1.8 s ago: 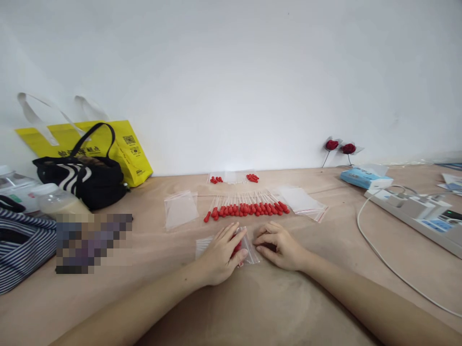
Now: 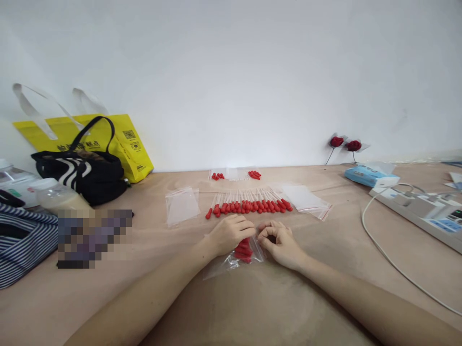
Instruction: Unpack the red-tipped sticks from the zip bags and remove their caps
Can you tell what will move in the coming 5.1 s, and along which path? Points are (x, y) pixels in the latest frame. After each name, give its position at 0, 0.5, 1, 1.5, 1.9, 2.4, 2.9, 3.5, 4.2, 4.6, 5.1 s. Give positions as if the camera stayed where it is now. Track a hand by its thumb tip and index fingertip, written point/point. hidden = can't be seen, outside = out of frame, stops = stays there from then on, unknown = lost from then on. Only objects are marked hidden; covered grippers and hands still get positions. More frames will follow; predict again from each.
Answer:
clear zip bag: (232, 258) (234, 258) (233, 257) (233, 262) (234, 264) (239, 257) (243, 249) (244, 251) (242, 251) (243, 248) (243, 247)
bunch of red-tipped sticks: (243, 246) (244, 245) (244, 247) (243, 255) (245, 254) (250, 242) (249, 242) (249, 243) (250, 241) (254, 235) (257, 233)
left hand: (253, 234)/(251, 237) (249, 230)/(252, 236) (253, 234)/(250, 240) (255, 238)/(251, 243) (254, 241)/(251, 247) (249, 243)/(256, 227) (236, 265)/(246, 241) (236, 254)/(247, 239) (236, 256)/(246, 240) (234, 253)/(244, 235) (234, 252)/(243, 234)
right hand: (260, 238)/(259, 245) (260, 241)/(256, 244) (262, 238)/(258, 242) (261, 245)/(263, 252) (261, 244)/(264, 253) (267, 240)/(265, 245) (264, 244)/(262, 251) (252, 253)/(255, 246) (249, 257)/(254, 247) (257, 243)/(259, 241) (260, 240)/(261, 234)

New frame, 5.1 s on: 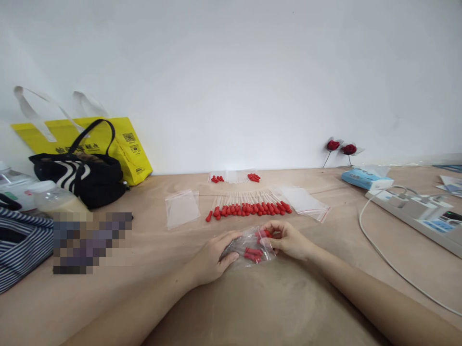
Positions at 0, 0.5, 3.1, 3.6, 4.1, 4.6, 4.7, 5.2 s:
bunch of red-tipped sticks: (258, 235) (288, 207) (206, 210) stops
pair of red-tipped sticks: (250, 254) (248, 254) (245, 254) (246, 255) (248, 256) (252, 251) (254, 249) (266, 241)
left hand: (236, 254)/(243, 236) (236, 253)/(244, 237) (217, 196)/(214, 199) (234, 253)/(240, 242) (239, 259)/(246, 244) (239, 258)/(246, 243) (238, 260)/(246, 242) (233, 261)/(240, 243)
right hand: (261, 242)/(261, 236) (296, 203)/(296, 205) (270, 242)/(265, 243) (272, 246)/(272, 249) (260, 267)/(253, 255) (261, 258)/(254, 256) (265, 255)/(260, 254) (269, 249)/(267, 244)

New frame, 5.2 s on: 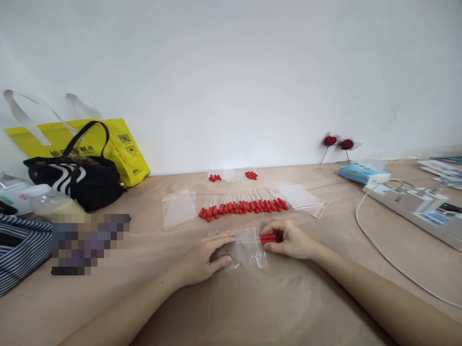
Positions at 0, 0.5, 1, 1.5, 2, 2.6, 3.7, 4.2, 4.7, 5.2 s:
clear zip bag: (239, 250) (237, 243) (229, 247) (229, 247) (229, 247) (229, 247) (168, 206) (156, 219) stops
pair of red-tipped sticks: (263, 238) (275, 209) (239, 224) (203, 206) (203, 206) hidden hidden hidden hidden hidden
left hand: (229, 260)/(237, 241) (231, 243)/(234, 238) (242, 218)/(239, 220) (211, 206)/(204, 201) (215, 201)/(208, 197) (227, 205)/(223, 204) (161, 203)/(158, 202) (210, 253)/(220, 233) (219, 213)/(212, 214) (211, 202)/(209, 208)
right hand: (265, 247)/(264, 241) (279, 218)/(278, 217) (255, 252)/(248, 242) (264, 237)/(257, 233) (263, 238)/(256, 236) (261, 239)/(258, 237) (256, 244)/(250, 238) (258, 253)/(246, 232) (258, 253)/(247, 232) (258, 250)/(249, 231)

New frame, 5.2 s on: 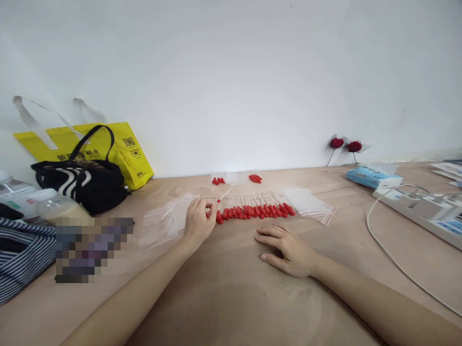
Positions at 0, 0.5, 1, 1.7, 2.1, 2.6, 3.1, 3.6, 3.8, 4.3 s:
red rubber cap: (218, 202) (240, 235) (241, 235) (241, 238) (221, 228) (219, 235) stops
red rubber cap: hidden hidden hidden hidden hidden hidden (207, 219) (208, 210) (214, 215) (244, 232)
clear glass stick: (226, 192) (252, 231) (251, 234) (249, 238) (252, 221) (250, 228) (254, 236) stops
clear glass stick: hidden hidden hidden hidden hidden hidden hidden (215, 196) (223, 202) (256, 229)
left hand: (216, 207)/(214, 212) (239, 237)/(236, 238) (243, 236)/(248, 231) (236, 236)/(244, 235) (219, 231)/(227, 222) (224, 239)/(220, 238) (215, 223)/(212, 217) (205, 216)/(207, 213) (209, 221)/(211, 217) (235, 239)/(242, 240)
right hand: (265, 258)/(254, 237) (251, 233)/(246, 228) (253, 236)/(247, 233) (255, 237)/(251, 237) (264, 230)/(252, 221) (256, 237)/(251, 242) (254, 239)/(249, 237) (263, 228)/(258, 229) (265, 227)/(259, 217) (256, 231)/(249, 226)

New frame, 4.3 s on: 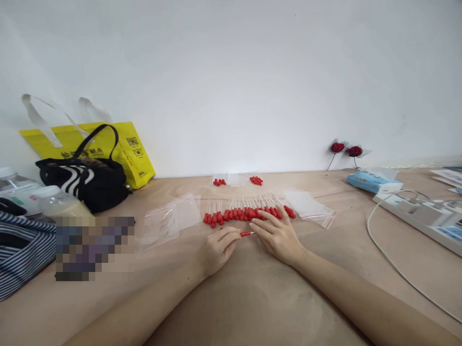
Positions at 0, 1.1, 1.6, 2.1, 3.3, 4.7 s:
red rubber cap: (245, 234) (245, 242) (245, 244) (212, 223) (215, 234) (215, 234)
red rubber cap: hidden hidden hidden hidden (208, 217) (244, 239)
clear glass stick: (256, 231) hidden (250, 243) (260, 220) (258, 237) hidden
clear glass stick: hidden hidden hidden hidden (213, 205) (253, 240)
left hand: (235, 240)/(243, 241) (240, 242)/(246, 244) (237, 241)/(245, 245) (210, 228)/(217, 220) (218, 220)/(214, 219) (243, 241)/(249, 232)
right hand: (257, 233)/(250, 228) (257, 244)/(249, 242) (258, 244)/(250, 243) (272, 231)/(258, 222) (262, 232)/(253, 231) (258, 239)/(248, 235)

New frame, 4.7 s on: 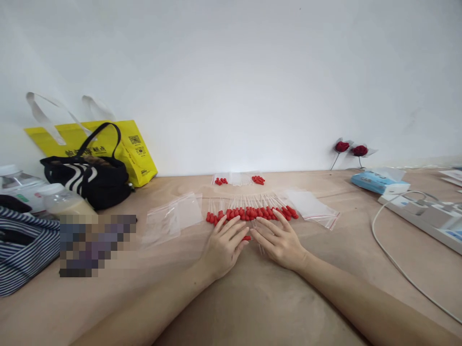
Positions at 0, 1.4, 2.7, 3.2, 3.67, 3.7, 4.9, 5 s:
red rubber cap: (246, 238) (228, 238) (208, 234) stops
red rubber cap: hidden hidden hidden hidden (203, 203) (207, 204) (243, 240) (244, 241)
clear glass stick: (256, 238) (256, 238) (256, 238) (249, 238) (242, 239) stops
clear glass stick: (255, 240) (265, 231) (263, 238) (264, 240) (264, 240) (264, 240) hidden hidden
clear glass stick: hidden hidden hidden hidden (210, 190) (216, 194) (251, 241) (252, 242)
left hand: (245, 241)/(251, 231) (225, 237)/(232, 238) (207, 218)/(205, 222) (208, 214)/(204, 221) (205, 207)/(202, 210) (207, 209)/(205, 210) (241, 240)/(248, 235) (241, 241)/(247, 239)
right hand: (261, 239)/(250, 235) (270, 234)/(262, 231) (264, 230)/(258, 232) (268, 226)/(267, 233) (269, 228)/(266, 226) (269, 227)/(266, 223) (257, 241)/(246, 236) (258, 241)/(247, 239)

